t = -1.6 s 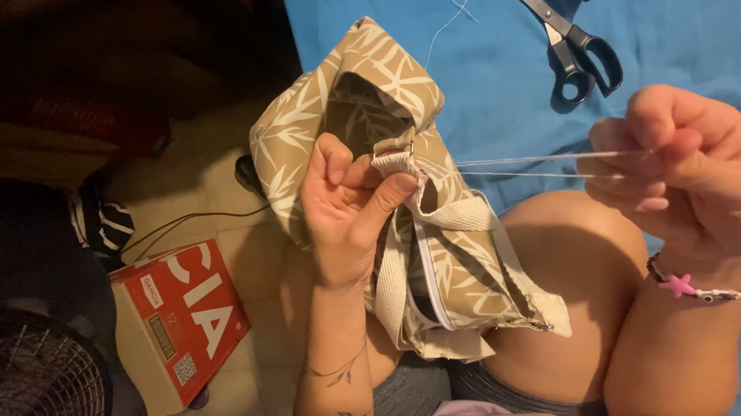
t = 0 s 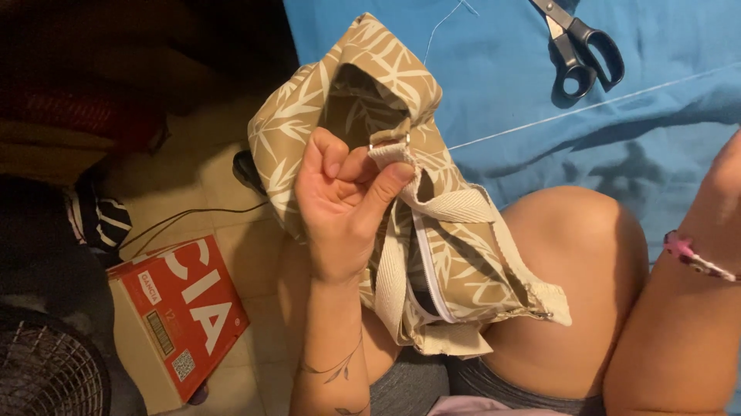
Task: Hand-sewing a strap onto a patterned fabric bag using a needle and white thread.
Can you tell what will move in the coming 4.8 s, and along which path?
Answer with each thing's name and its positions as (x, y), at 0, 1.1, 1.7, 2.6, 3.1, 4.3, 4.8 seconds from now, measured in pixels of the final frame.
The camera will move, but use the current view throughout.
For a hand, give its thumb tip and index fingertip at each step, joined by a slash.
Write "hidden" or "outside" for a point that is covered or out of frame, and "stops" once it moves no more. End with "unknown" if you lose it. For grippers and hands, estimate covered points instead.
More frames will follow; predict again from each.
sewing needle with white thread: hidden (463, 158) (451, 175) (468, 146) (478, 155) (461, 158) (448, 167)
left hand: (405, 168)/(339, 178) (454, 189)/(388, 179) (435, 177)/(372, 170) (423, 174)/(371, 178) (433, 177)/(379, 182) (431, 183)/(376, 174) (436, 183)/(383, 176)

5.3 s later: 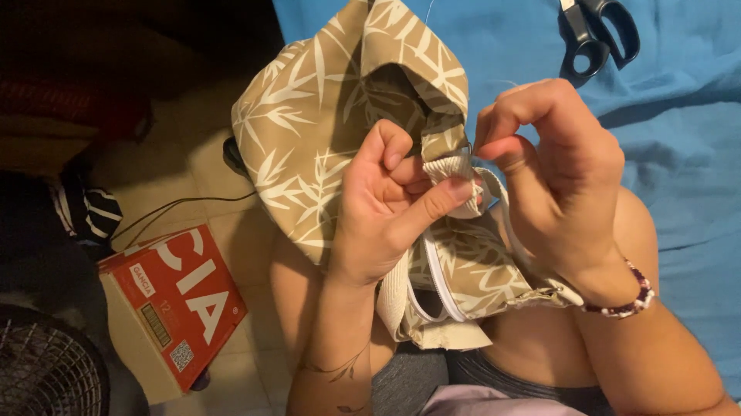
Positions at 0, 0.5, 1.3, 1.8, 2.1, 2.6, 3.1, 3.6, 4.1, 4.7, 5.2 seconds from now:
sewing needle with white thread: (472, 155) (469, 156) (462, 192) (455, 165) (465, 170) (454, 167) (453, 168) (448, 168) (432, 181) (444, 181) (467, 148)
left hand: (465, 187)/(401, 171) (471, 192)/(411, 184) (426, 168)/(382, 160) (429, 174)/(385, 162) (436, 178)/(388, 167) (435, 179)/(376, 165) (436, 181)/(375, 164) (438, 181)/(375, 165) (430, 175)/(370, 166) (427, 163)/(353, 165) (430, 165)/(356, 166)
right hand: (498, 132)/(496, 144) (493, 124)/(488, 148) (475, 170)/(474, 178) (507, 125)/(495, 115) (487, 128)/(481, 150) (534, 137)/(467, 151) (546, 149)/(467, 151) (522, 146)/(460, 157) (459, 170)/(457, 168) (447, 199)/(462, 179) (465, 159)/(488, 132)

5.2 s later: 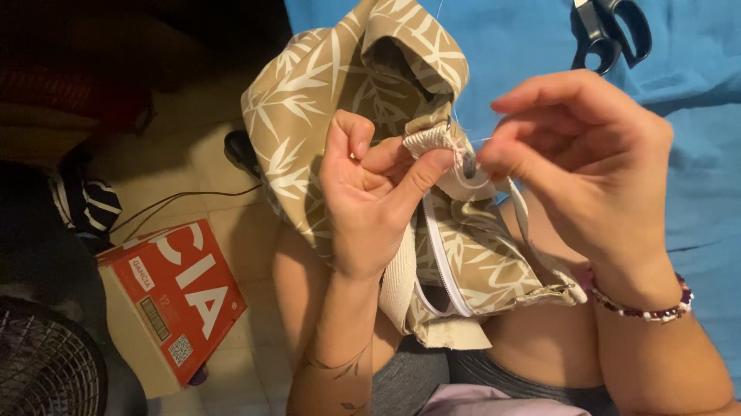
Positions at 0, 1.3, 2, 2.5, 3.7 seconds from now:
sewing needle with white thread: (482, 141) (453, 145) (490, 147) (456, 157) (497, 135)
left hand: (444, 157)/(369, 157) (439, 156)/(366, 158) (476, 175)/(401, 165) (439, 160)/(364, 155) (454, 168)/(379, 152)
right hand: (479, 152)/(503, 125) (460, 155)/(460, 127) (530, 120)/(505, 146) (506, 138)/(470, 158) (520, 132)/(509, 149)

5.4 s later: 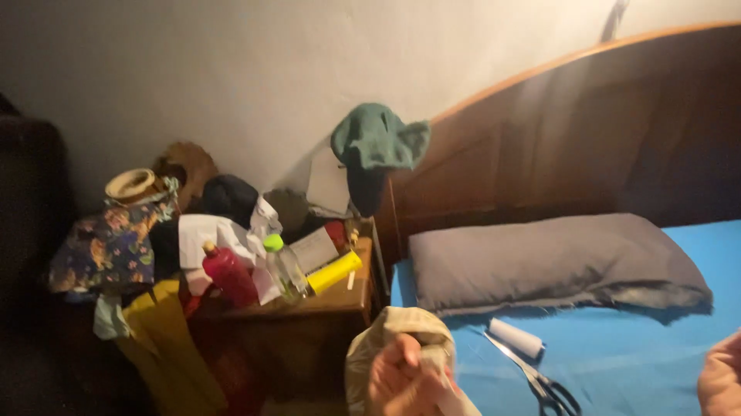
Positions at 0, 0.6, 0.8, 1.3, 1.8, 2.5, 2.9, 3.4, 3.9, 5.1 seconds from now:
tan leaf-patterned bag with cream strap: (411, 364) (427, 353) (426, 359) (430, 360) (430, 359) (436, 366) (431, 364) (429, 365) (433, 368) (432, 374)
sewing needle with white thread: hidden hidden hidden outside (469, 413) (470, 405) (462, 380) (465, 398) (469, 398) (639, 329)
left hand: (430, 369)/(410, 363) (444, 390)/(420, 385) (436, 410)/(419, 396) (423, 406)/(405, 403) outside/(408, 397) outside/(405, 393) (464, 398)/(396, 397) (449, 390)/(391, 386) (458, 394)/(393, 388) (420, 370)/(368, 381)

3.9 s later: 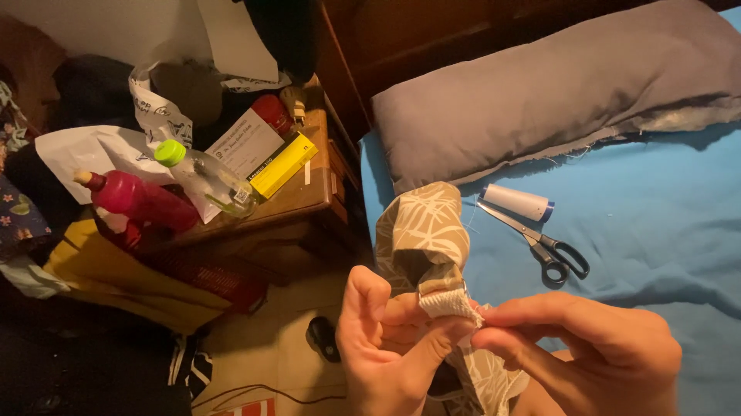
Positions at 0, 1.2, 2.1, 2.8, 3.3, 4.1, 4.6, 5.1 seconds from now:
tan leaf-patterned bag with cream strap: (435, 289) (434, 295) (442, 297) (459, 293) (445, 303) (395, 301) (418, 302) (440, 275)
sewing needle with white thread: (480, 319) (688, 217) (475, 300) (520, 295) (494, 277) (560, 216) (696, 209) (500, 279)
left hand: (467, 320)/(386, 315) (418, 293)/(355, 309) (449, 305)/(381, 310) (506, 328)/(431, 317) (451, 290)/(444, 286) (292, 241)/(284, 237) (342, 235)/(332, 226) (477, 299)/(459, 264)
right hand: (468, 339)/(494, 319) (715, 254)/(732, 223) (499, 297)/(492, 303) (551, 280)/(539, 308) (515, 244)/(511, 237) (577, 213)/(576, 224) outside (557, 267)/(517, 277)

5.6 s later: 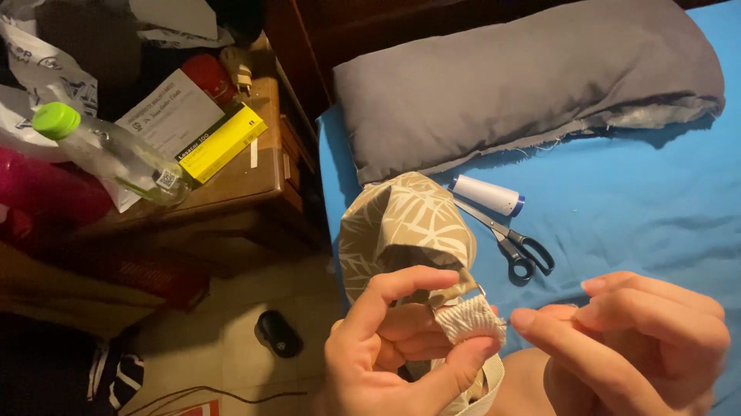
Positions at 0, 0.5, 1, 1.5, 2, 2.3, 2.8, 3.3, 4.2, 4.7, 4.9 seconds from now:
tan leaf-patterned bag with cream strap: (419, 277) (421, 276) (421, 276) (428, 279) (429, 281) (428, 283) (430, 281) (430, 279) (434, 281) stops
sewing needle with white thread: (506, 321) (501, 317) (494, 308) (494, 308) (502, 315) (493, 312) (487, 311) (486, 312) (488, 322) (484, 322) (476, 323)
left hand: (498, 345)/(458, 284) (502, 353)/(461, 285) (501, 353)/(464, 284) (484, 332)/(463, 294) (489, 347)/(468, 298) (501, 356)/(467, 297) (493, 346)/(464, 293) (494, 346)/(462, 288) (471, 333)/(434, 287) (474, 336)/(429, 277) (469, 335)/(408, 287)
right hand: (571, 273)/(529, 312) (575, 275)/(524, 304) (574, 267)/(516, 302) (559, 308)/(507, 304) (553, 276)/(521, 307) (566, 283)/(515, 304) (552, 282)/(510, 301) (559, 287)/(509, 302) (554, 294)/(511, 306) (549, 298)/(501, 308) (509, 300)/(493, 317)

